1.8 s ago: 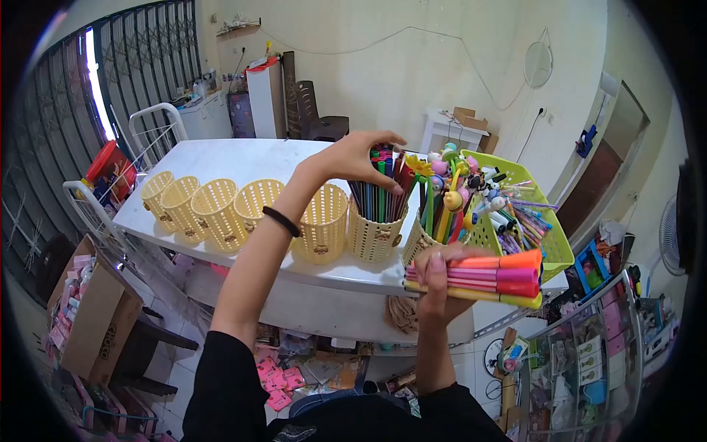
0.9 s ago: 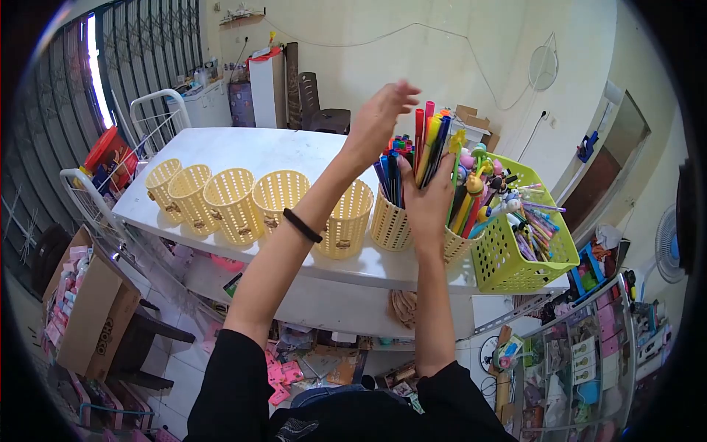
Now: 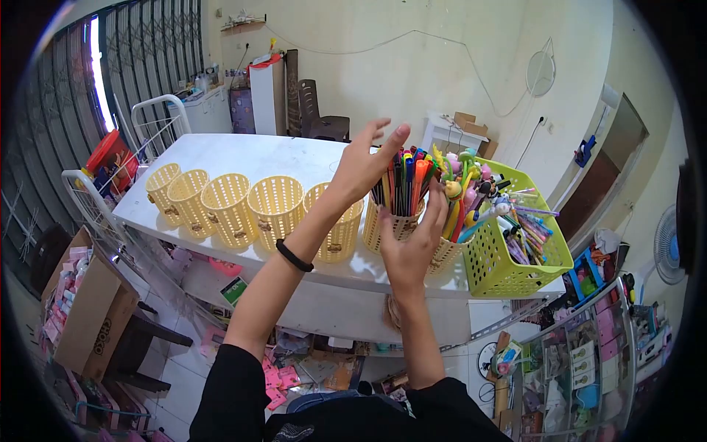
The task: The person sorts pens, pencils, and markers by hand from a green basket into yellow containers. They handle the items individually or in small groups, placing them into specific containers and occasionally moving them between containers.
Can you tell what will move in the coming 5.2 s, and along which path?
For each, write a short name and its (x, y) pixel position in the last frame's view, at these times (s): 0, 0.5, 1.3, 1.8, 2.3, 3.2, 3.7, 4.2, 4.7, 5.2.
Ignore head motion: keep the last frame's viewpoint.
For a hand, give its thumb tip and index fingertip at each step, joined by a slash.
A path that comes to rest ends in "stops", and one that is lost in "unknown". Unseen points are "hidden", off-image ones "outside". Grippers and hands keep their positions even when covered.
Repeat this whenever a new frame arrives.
bunch of coloured markers: (411, 183) (402, 171) (378, 157) (376, 167) (376, 167) hidden hidden hidden hidden hidden
yellow perforated cup of markers: (389, 227) (385, 218) (369, 201) (368, 185) stops
green striped marker: hidden hidden hidden hidden hidden (522, 197) (528, 180) (515, 197) stops
left hand: (405, 129)/(384, 125) (405, 118)/(396, 145) (384, 97)/(363, 115) (403, 120)/(389, 115) (420, 146)/(431, 136) (509, 266)/(512, 258) (549, 182)/(545, 206) (534, 218)/(532, 232) (538, 206)/(531, 233) (534, 206)/(528, 231)
right hand: (386, 210)/(436, 180) (374, 192)/(425, 166) (364, 148)/(399, 117) (401, 173)/(412, 144) (538, 311)/(523, 298) (537, 214)/(532, 205) (566, 229)/(566, 225) (554, 226)/(548, 224) (538, 210)/(525, 207) (527, 219)/(516, 219)

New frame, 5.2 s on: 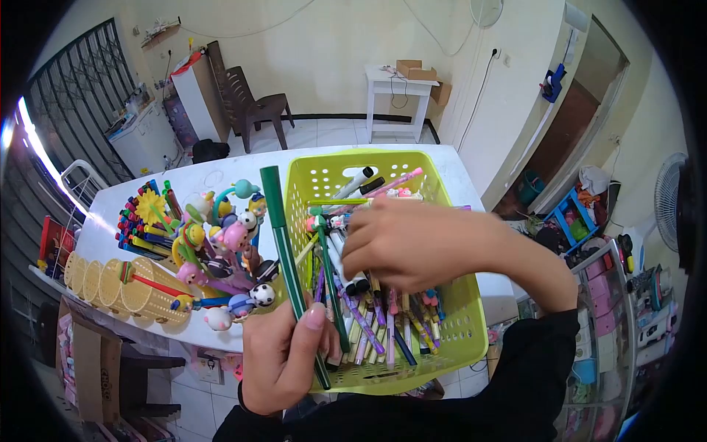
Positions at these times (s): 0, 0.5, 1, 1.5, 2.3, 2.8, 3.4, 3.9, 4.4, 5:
green striped marker: (293, 276) (289, 276) (295, 274) (301, 277) (306, 280) (304, 277) (299, 277) (289, 276) (76, 274) (97, 221)
green pen with green animal topper: (333, 283) (352, 232) (324, 269) (324, 269) (324, 269) (324, 269) (324, 269) (396, 282) (388, 298) (376, 304)
left hand: (314, 306)/(318, 344) (311, 306)/(321, 326) (315, 309)/(320, 338) (323, 307)/(322, 348) (325, 309)/(330, 343) (327, 312)/(326, 348) (320, 309)/(326, 345) (325, 319)/(324, 349) (96, 262)/(107, 262) (124, 222)/(116, 217)
right hand: (381, 272)/(357, 274) (384, 302)/(371, 290) (470, 307)/(463, 305) (447, 295)/(416, 288) (438, 295)/(428, 291) (414, 266)/(387, 268) (371, 287)/(348, 289) (427, 295)/(406, 301) (422, 295)/(397, 303) (420, 300)/(392, 299)

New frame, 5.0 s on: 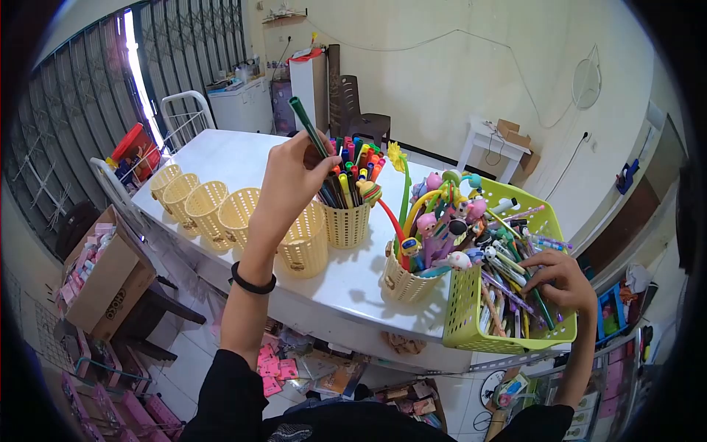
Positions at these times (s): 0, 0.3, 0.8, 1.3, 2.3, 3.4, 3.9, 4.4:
green striped marker: (315, 138) (328, 147) hidden hidden hidden hidden hidden hidden
green pen with green animal topper: (530, 285) (534, 286) (538, 288) (525, 284) (415, 267) (439, 245) (452, 250) (464, 255)
purple pen with black cat topper: hidden hidden hidden (530, 256) (536, 273) (560, 235) (544, 245) (373, 294)
left hand: (338, 156)/(326, 147) (340, 145)/(303, 86) (342, 168)/(333, 138) (331, 332)/(325, 290) (369, 236)/(349, 177) (426, 235)/(447, 208) (477, 268)/(486, 220) (277, 264)/(317, 253)
right hand: (547, 293)/(530, 290) (546, 292)/(530, 291) (548, 289)/(531, 287) (520, 294)/(531, 276) (529, 255)/(530, 234) (560, 230)/(568, 205) (542, 261)/(540, 234) (495, 226)/(486, 220)

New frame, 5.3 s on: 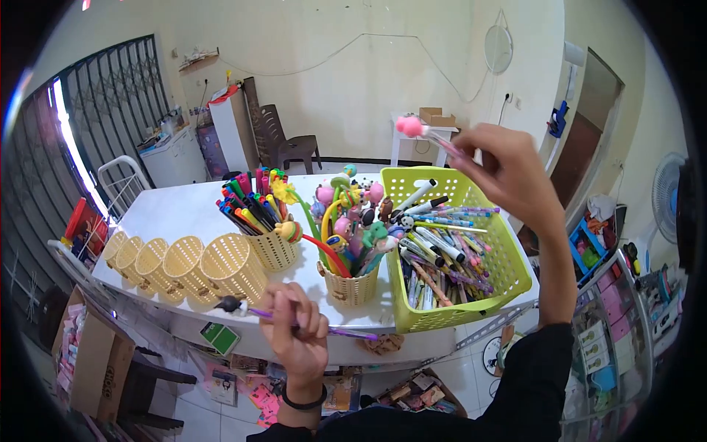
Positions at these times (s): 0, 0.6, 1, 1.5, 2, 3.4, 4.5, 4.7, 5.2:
purple pen with black cat topper: (298, 323) (177, 301) (209, 241) (213, 255) (213, 255) hidden hidden hidden hidden
pink pen with pink topper: (444, 144) (199, 296) (215, 234) (209, 245) (209, 245) (209, 245) (209, 245) hidden hidden
blue pen with white topper: (453, 211) (449, 211) (447, 211) (446, 212) (385, 286) (215, 242) (219, 245) (219, 245) hidden
bunch of pens with black and white toppers: hidden hidden hidden hidden hidden (484, 201) (161, 262) (196, 251) (197, 240)
left hand: (267, 297)/(285, 298) (134, 309)/(162, 314) (213, 203)/(219, 208) (213, 205)/(178, 197) (411, 305)/(382, 249) (213, 237)/(178, 218) (145, 242)/(155, 248) (193, 234)/(195, 246) (202, 228)/(199, 241)
right hand: (467, 161)/(459, 155) (407, 254)/(395, 231) (433, 215)/(422, 213) (419, 212)/(423, 209) (434, 296)/(417, 275) (518, 208)/(501, 191) (454, 222)/(450, 206) (454, 231)/(450, 209) (453, 235)/(453, 205)

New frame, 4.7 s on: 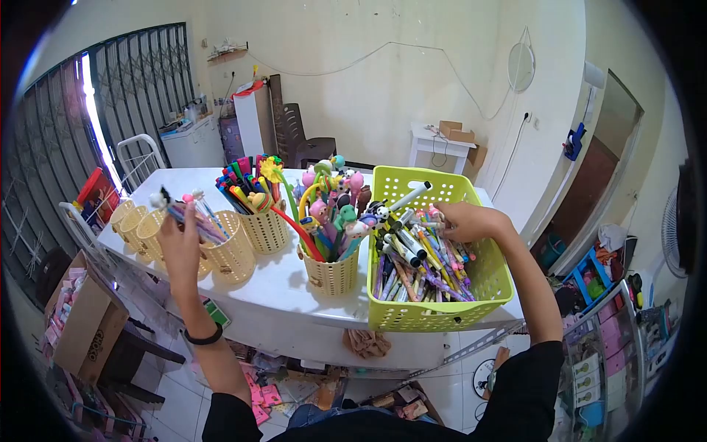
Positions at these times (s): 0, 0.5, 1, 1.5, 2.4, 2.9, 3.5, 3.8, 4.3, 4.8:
pair of pink and blue topper pens: hidden hidden (458, 240) (465, 204) (250, 247) (176, 207) (205, 219) (211, 222) hidden hidden
pair of pink and blue topper pens: hidden hidden hidden hidden hidden hidden hidden hidden (462, 243) (479, 207)
left hand: (190, 203)/(191, 216) (199, 199)/(195, 212) (220, 203)/(179, 192) (184, 199)/(155, 190) (188, 243)/(177, 215) (149, 173)/(149, 179) (215, 204)/(195, 190) (199, 194)/(169, 174) (168, 206)/(141, 191) (286, 227)/(285, 204)
right hand: (443, 235)/(442, 214) (441, 239)/(446, 210) (441, 241)/(454, 230) (460, 206)/(450, 189) (413, 222)/(403, 201) (449, 235)/(441, 221) (449, 233)/(432, 210) (456, 235)/(445, 215) (459, 245)/(454, 232) (485, 179)/(479, 160)

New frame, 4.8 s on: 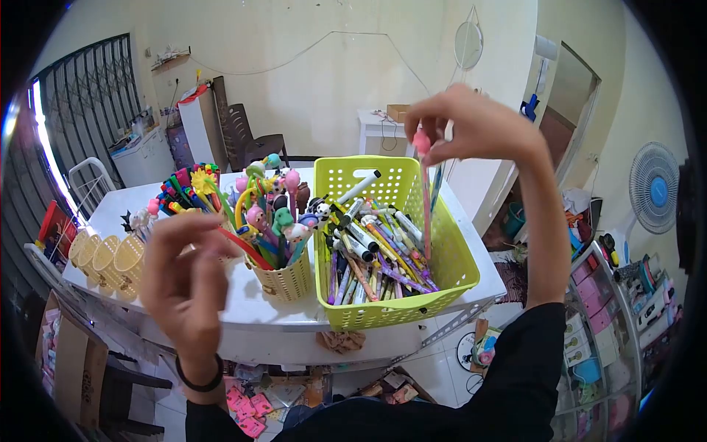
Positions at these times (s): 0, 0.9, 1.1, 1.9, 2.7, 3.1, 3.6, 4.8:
pair of pink and blue topper pens: (429, 190) (77, 232) (117, 231) (145, 243) hidden hidden hidden hidden
purple pen with black topper: hidden hidden hidden (387, 178) (139, 279) (99, 233) (160, 230) (160, 230)
left hand: (210, 246)/(205, 221) (76, 217)/(84, 214) (113, 220)/(120, 222) (134, 241)/(105, 234) (151, 294)/(149, 281) (110, 235)/(109, 232) (159, 250)/(147, 240) (168, 299)/(146, 297)
right hand: (432, 160)/(423, 141) (342, 200)/(337, 194) (344, 239)/(339, 224) (382, 140)/(383, 121) (361, 151)/(348, 131) (376, 176)/(368, 173) (372, 202)/(368, 201) (399, 220)/(383, 210)

